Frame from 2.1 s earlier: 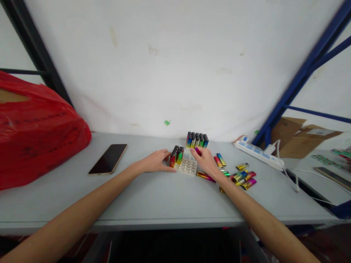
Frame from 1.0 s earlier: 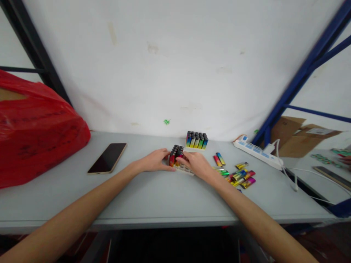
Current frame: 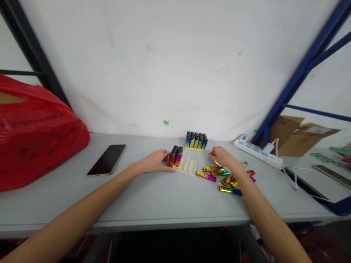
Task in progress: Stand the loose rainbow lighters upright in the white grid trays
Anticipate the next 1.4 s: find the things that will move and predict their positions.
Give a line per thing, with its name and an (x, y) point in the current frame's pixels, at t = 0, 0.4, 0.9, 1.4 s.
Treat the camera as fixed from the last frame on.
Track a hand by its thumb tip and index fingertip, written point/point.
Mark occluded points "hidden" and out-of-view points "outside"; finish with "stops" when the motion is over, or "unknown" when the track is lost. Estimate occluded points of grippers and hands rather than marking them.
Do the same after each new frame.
red and gold lighter: (216, 161) (200, 149) (196, 155) (191, 155)
right hand: (210, 155)/(213, 157) (195, 144)/(197, 145) (193, 148)/(197, 157) (189, 147)/(186, 154)

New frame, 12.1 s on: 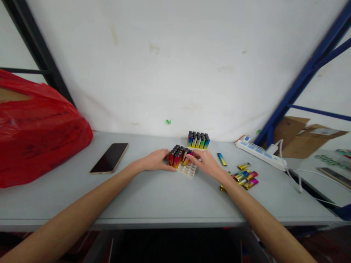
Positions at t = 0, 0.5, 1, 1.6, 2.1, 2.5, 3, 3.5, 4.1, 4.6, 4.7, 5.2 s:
blue and gold lighter: (222, 159) (222, 159) (222, 159) (221, 157) (200, 148) (198, 154) (201, 153) (190, 157) (183, 159) stops
right hand: (187, 154)/(192, 161) (182, 159)/(188, 162) (182, 163)/(190, 166) (217, 155)/(219, 153) (197, 143)/(198, 151) (194, 144)/(199, 158) (193, 149)/(199, 159) (188, 156)/(194, 162) (182, 158)/(189, 163) (181, 160)/(191, 165) (183, 157)/(193, 165) (231, 140)/(226, 153)

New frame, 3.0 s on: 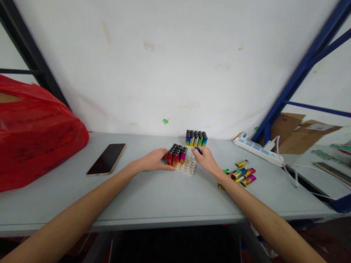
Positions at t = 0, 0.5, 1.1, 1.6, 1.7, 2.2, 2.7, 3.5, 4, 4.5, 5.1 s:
blue and gold lighter: (199, 151) (188, 156) (181, 158) stops
silver and gold lighter: (241, 164) (241, 164) (241, 164) (241, 164) (241, 164) hidden hidden hidden (225, 148) (217, 136) (194, 145)
green and gold lighter: (225, 172) (225, 172) (225, 172) (225, 172) (225, 172) (225, 172) (217, 167) (195, 156) stops
red and gold lighter: hidden hidden hidden hidden hidden (228, 178) (221, 170) (201, 155) (201, 155) (201, 155) hidden
blue and gold lighter: (229, 187) (229, 187) (229, 187) (229, 187) (229, 187) (229, 187) (223, 180) (207, 165) stops
right hand: (191, 148)/(198, 157) (185, 155)/(192, 160) (179, 157)/(187, 162) (179, 159)/(189, 164) (181, 157)/(191, 163) (228, 138)/(224, 151) (223, 173)/(221, 163) (209, 159)/(208, 152) (221, 149)/(219, 147) (217, 133)/(219, 133) (192, 142)/(195, 153)

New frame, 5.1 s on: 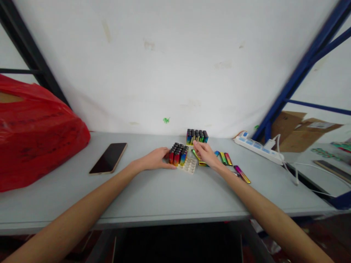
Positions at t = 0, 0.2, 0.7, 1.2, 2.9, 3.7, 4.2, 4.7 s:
silver and gold lighter: (195, 144) (195, 149) (197, 148) (187, 159) (181, 161) stops
blue and gold lighter: (217, 154) (217, 154) (217, 154) (217, 154) (202, 144) (199, 149) (191, 151) (190, 154)
right hand: (193, 141)/(196, 151) (191, 145)/(200, 154) (190, 146)/(196, 154) (183, 155)/(191, 163) (196, 142)/(201, 151) (197, 139)/(195, 152) (191, 150)/(193, 148) (198, 145)/(197, 149)

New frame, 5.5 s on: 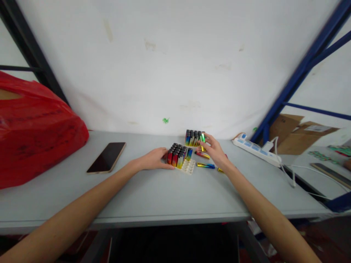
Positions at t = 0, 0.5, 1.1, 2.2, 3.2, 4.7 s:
green and gold lighter: (203, 141) (201, 144) (201, 147) (188, 156) stops
red and gold lighter: (226, 160) (226, 160) (226, 160) hidden (226, 160) (202, 147)
right hand: (200, 142)/(201, 135) (196, 141)/(199, 150) (194, 144)/(199, 152) (205, 139)/(206, 150) (223, 156)/(227, 156) (196, 145)/(198, 152)

